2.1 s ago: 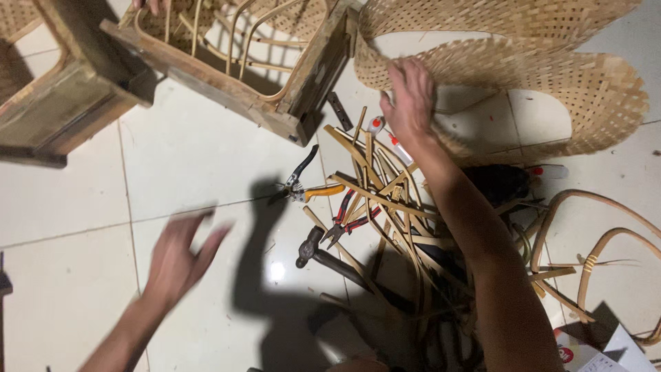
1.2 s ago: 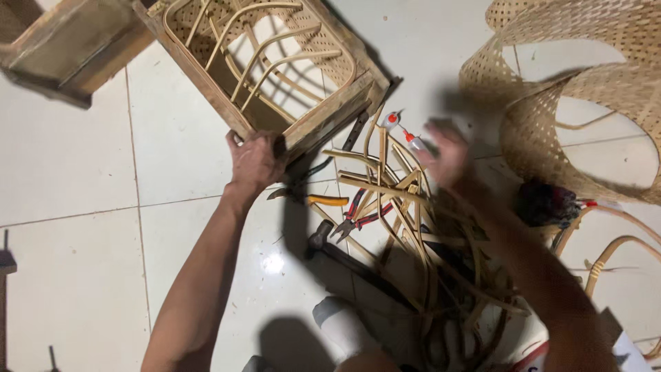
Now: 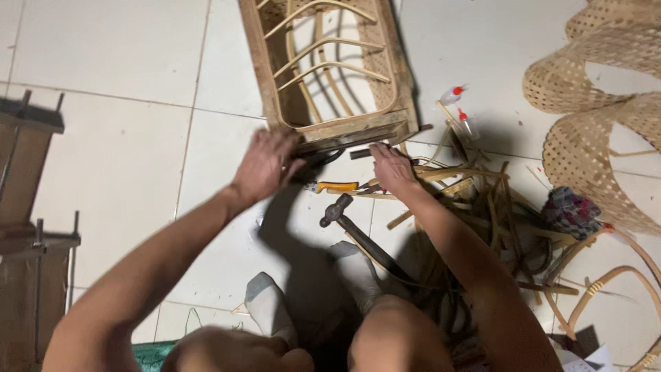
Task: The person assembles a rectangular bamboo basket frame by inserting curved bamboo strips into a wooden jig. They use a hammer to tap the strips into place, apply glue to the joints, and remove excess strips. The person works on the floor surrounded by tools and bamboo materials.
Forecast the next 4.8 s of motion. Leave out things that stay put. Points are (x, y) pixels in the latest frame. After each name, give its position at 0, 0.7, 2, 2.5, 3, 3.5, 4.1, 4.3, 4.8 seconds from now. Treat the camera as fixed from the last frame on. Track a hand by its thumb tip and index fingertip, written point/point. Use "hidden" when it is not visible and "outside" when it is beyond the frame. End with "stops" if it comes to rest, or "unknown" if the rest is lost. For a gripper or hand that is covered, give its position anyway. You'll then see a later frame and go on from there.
wooden jig holding bamboo basket: (328, 57) (343, 78) (295, 123) (284, 147) (259, 144) (251, 153) (255, 168) (250, 169) (274, 152)
orange and black pruning shears: (325, 181) (310, 191) (436, 221) (429, 198) stops
short dark metal bar: (364, 153) (319, 203) hidden hidden (443, 196) stops
pile of bamboo strip scraps: (465, 207) (465, 207) (524, 212) (515, 204) stops
left hand: (298, 165)/(294, 145) (308, 208)/(309, 193) (307, 212)/(281, 205) (301, 237)/(278, 229) (208, 173)/(197, 168) (225, 186)/(212, 179) (214, 199)/(205, 191) (212, 204)/(204, 196) (278, 230)/(265, 215)
right hand: (378, 164)/(374, 148) (333, 211)/(324, 189) (431, 225)/(439, 205) (344, 139)/(353, 121) (345, 138)/(345, 127) (403, 177)/(410, 176) (474, 232)/(481, 230) (466, 249)/(471, 245) (465, 209)/(462, 199)

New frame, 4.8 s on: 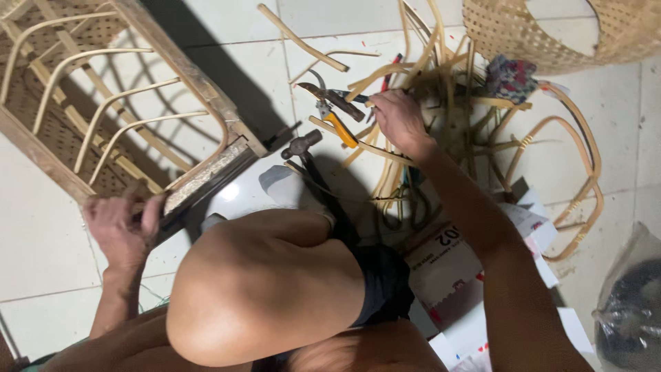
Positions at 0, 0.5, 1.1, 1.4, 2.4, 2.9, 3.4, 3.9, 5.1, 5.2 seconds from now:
wooden jig holding bamboo basket: (108, 103) (94, 112) (123, 123) (123, 125) (158, 124) (149, 120) (163, 120) (161, 118) (153, 120) (149, 119)
ball-peen hammer: (312, 167) (312, 167) (326, 161) (323, 144) (182, 195) (167, 143) (175, 167) (187, 159) (40, 213) (33, 187)
left hand: (160, 197)/(136, 184) (181, 207)/(144, 186) (179, 226)/(169, 199) (174, 230)/(165, 200) (139, 225)/(118, 218) (204, 221)/(178, 208) (209, 229)/(186, 215) (209, 228)/(187, 216) (155, 234)/(156, 226) (154, 225)/(149, 220)
right hand: (377, 108)/(374, 97) (335, 112)/(331, 114) (332, 170)/(340, 162) (337, 164)/(334, 151) (224, 192)/(217, 179) (202, 135)/(220, 148) (206, 160)/(209, 164) (227, 163)/(236, 168) (101, 197)/(90, 186) (90, 176)/(91, 166)

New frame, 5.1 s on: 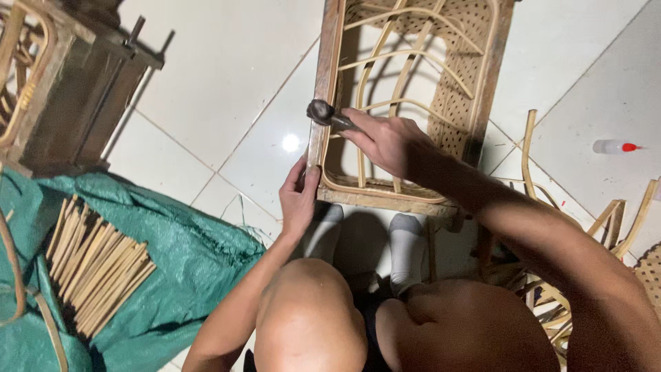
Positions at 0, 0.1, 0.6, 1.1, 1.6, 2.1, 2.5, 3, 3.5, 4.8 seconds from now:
wooden jig holding bamboo basket: (408, 93) (405, 89) (413, 84) (403, 86) (394, 79) (390, 82) (397, 80) (385, 73) (383, 81) (387, 77)
ball-peen hammer: (343, 123) (351, 96) (363, 37) outside outside outside outside (510, 34) (484, 193) (503, 71)
left hand: (311, 166)/(308, 154) (318, 160)/(308, 145) (329, 126)/(322, 110) (331, 87)/(324, 75) (323, 116)/(313, 101) (322, 119)/(317, 104) (333, 139)/(320, 108) (334, 190)/(348, 164) (327, 195)/(353, 183) (309, 153)/(299, 132)
right hand: (349, 129)/(344, 108) (358, 105)/(353, 90) (376, 40)/(368, 33) outside outside outside outside (516, 47)/(508, 34) (478, 204)/(490, 180) (502, 88)/(511, 56)

